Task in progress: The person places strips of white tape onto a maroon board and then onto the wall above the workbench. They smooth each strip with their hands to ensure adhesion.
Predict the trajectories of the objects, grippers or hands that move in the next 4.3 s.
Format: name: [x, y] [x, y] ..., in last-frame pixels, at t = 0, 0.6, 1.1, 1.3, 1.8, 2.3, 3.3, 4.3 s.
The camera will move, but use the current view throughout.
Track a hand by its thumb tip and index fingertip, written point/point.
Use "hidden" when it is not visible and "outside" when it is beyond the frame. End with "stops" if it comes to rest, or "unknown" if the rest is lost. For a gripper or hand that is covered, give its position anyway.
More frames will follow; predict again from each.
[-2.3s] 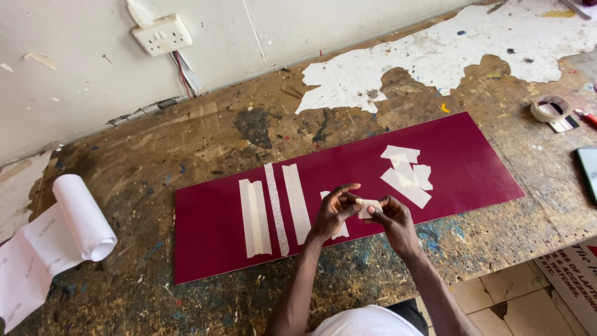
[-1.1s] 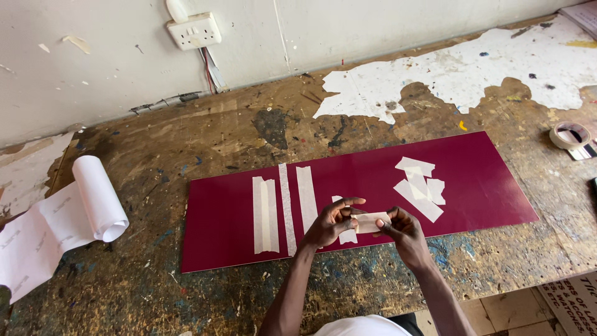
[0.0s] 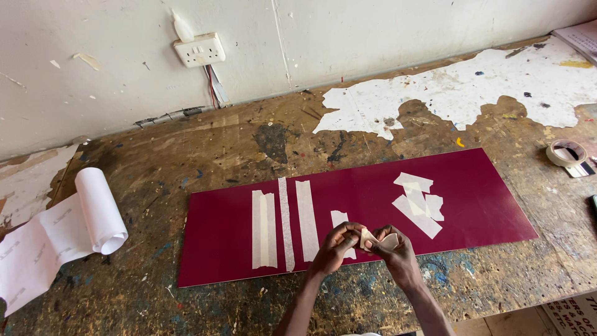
masking tape strip: [377, 241] [376, 238] [375, 231] [368, 232] [374, 229] [381, 225] [380, 170] [340, 35]
left hand: [355, 239]/[363, 232] [363, 234]/[362, 221] [353, 222]/[361, 214] [364, 230]/[359, 211] [356, 220]/[362, 217] [355, 218]/[365, 211] [353, 177]/[361, 172] [318, 46]/[322, 37]
right hand: [367, 245]/[375, 241] [367, 239]/[377, 236] [373, 233]/[381, 229] [369, 233]/[374, 230] [385, 230]/[387, 223] [401, 226]/[403, 218] [407, 171]/[398, 169] [361, 26]/[360, 25]

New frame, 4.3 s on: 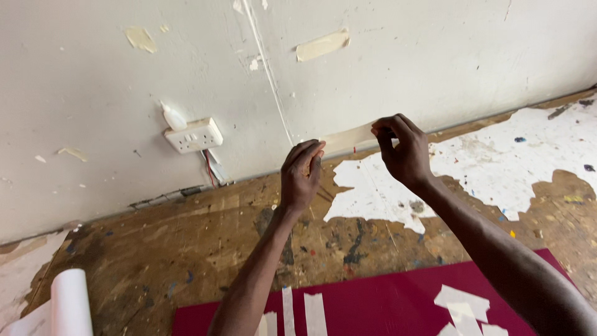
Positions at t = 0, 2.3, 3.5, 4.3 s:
masking tape strip: [348, 139] [321, 39] [324, 48] [318, 25]
left hand: [321, 153]/[325, 144] [290, 43]/[286, 39] [302, 70]/[309, 39] [354, 314]/[349, 273]

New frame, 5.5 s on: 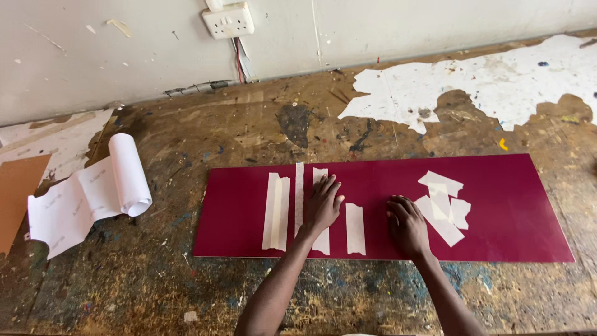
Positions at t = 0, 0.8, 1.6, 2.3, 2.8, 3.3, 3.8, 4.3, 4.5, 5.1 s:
left hand: [343, 197]/[339, 185] [336, 204]/[338, 198] [336, 206]/[337, 200] [339, 208]/[339, 201] [342, 208]/[341, 202] [345, 207]/[344, 206] [342, 213]/[343, 206] [347, 211]/[344, 207] stops
right hand: [387, 212]/[388, 205] [353, 207]/[348, 200] [350, 203]/[342, 196] [351, 204]/[346, 202] [352, 203]/[354, 202] [354, 204]/[354, 201] [353, 207]/[352, 204] stops

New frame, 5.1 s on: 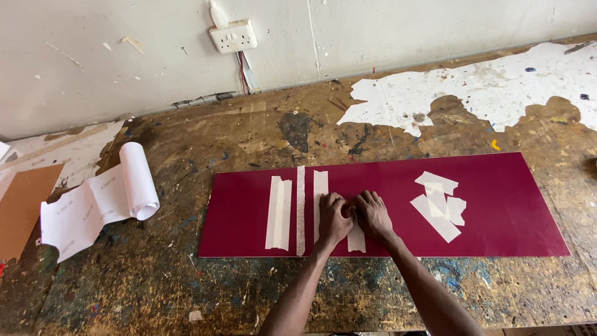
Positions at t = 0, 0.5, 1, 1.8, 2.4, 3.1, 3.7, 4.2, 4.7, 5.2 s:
right hand: [354, 208]/[356, 206] [355, 210]/[355, 206] [354, 209]/[355, 206] [354, 208]/[353, 207] [357, 216]/[355, 207] [357, 214]/[355, 207] [354, 207]/[353, 208] [354, 210]/[352, 206] [356, 209]/[354, 210] [366, 206]/[357, 197]

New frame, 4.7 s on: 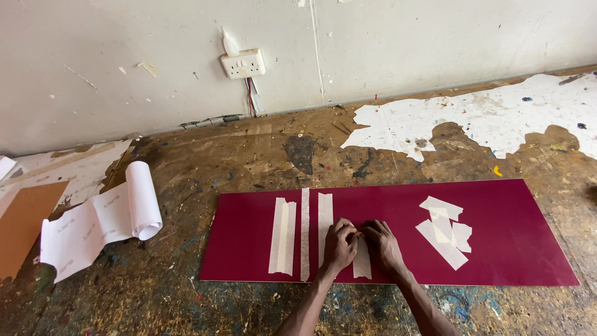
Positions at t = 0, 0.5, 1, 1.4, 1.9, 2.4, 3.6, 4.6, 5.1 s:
left hand: [355, 233]/[357, 235] [355, 234]/[357, 236] [355, 233]/[357, 236] [356, 234]/[358, 237] [353, 228]/[353, 231] [352, 228]/[354, 237] [355, 247]/[354, 229] stops
right hand: [362, 234]/[360, 234] [372, 231]/[363, 221] [363, 235]/[357, 233] [362, 235]/[359, 236] [367, 242]/[363, 239] [374, 247]/[363, 240] [368, 238]/[367, 236] [383, 262]/[381, 260] [386, 264]/[383, 262]

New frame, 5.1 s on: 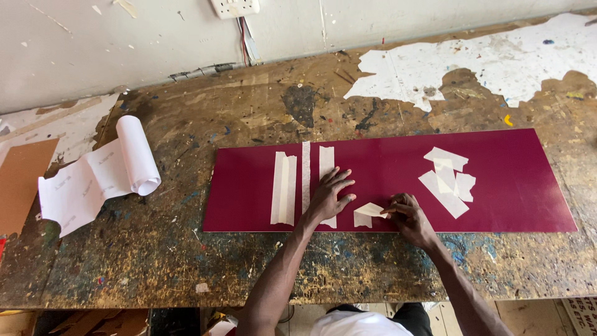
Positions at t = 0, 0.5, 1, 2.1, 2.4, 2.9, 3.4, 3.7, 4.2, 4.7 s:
short masking tape strip: [368, 212] [370, 213] [371, 215] [374, 216] [374, 215] [375, 215] [376, 216] stops
right hand: [386, 215]/[384, 213] [390, 219]/[385, 217] [392, 221]/[387, 220] [394, 220]/[390, 219] [394, 218]/[391, 217] [397, 218]/[393, 216] [398, 218]/[394, 215] [400, 218]/[395, 215] stops

